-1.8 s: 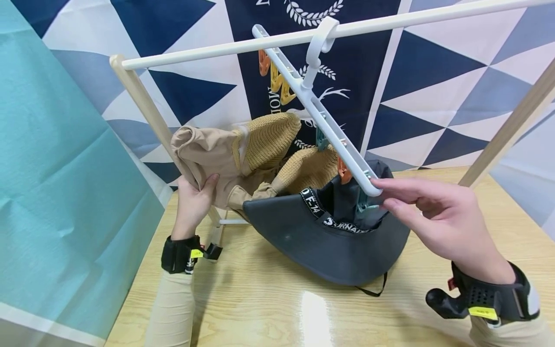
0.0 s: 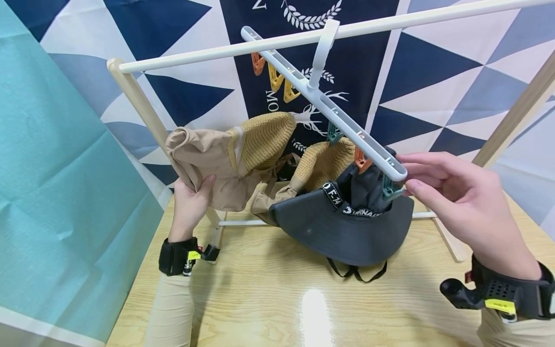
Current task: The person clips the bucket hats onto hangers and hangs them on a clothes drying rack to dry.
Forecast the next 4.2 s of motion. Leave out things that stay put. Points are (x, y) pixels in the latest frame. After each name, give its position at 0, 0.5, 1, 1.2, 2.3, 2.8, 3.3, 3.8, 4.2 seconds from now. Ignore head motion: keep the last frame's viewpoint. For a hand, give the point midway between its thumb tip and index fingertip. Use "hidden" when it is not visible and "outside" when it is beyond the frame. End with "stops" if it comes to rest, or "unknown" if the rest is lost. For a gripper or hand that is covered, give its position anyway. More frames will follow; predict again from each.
right hand: (414, 173) (419, 166) (432, 141) (433, 132) (422, 94) (425, 95) (408, 89) (389, 86) unknown

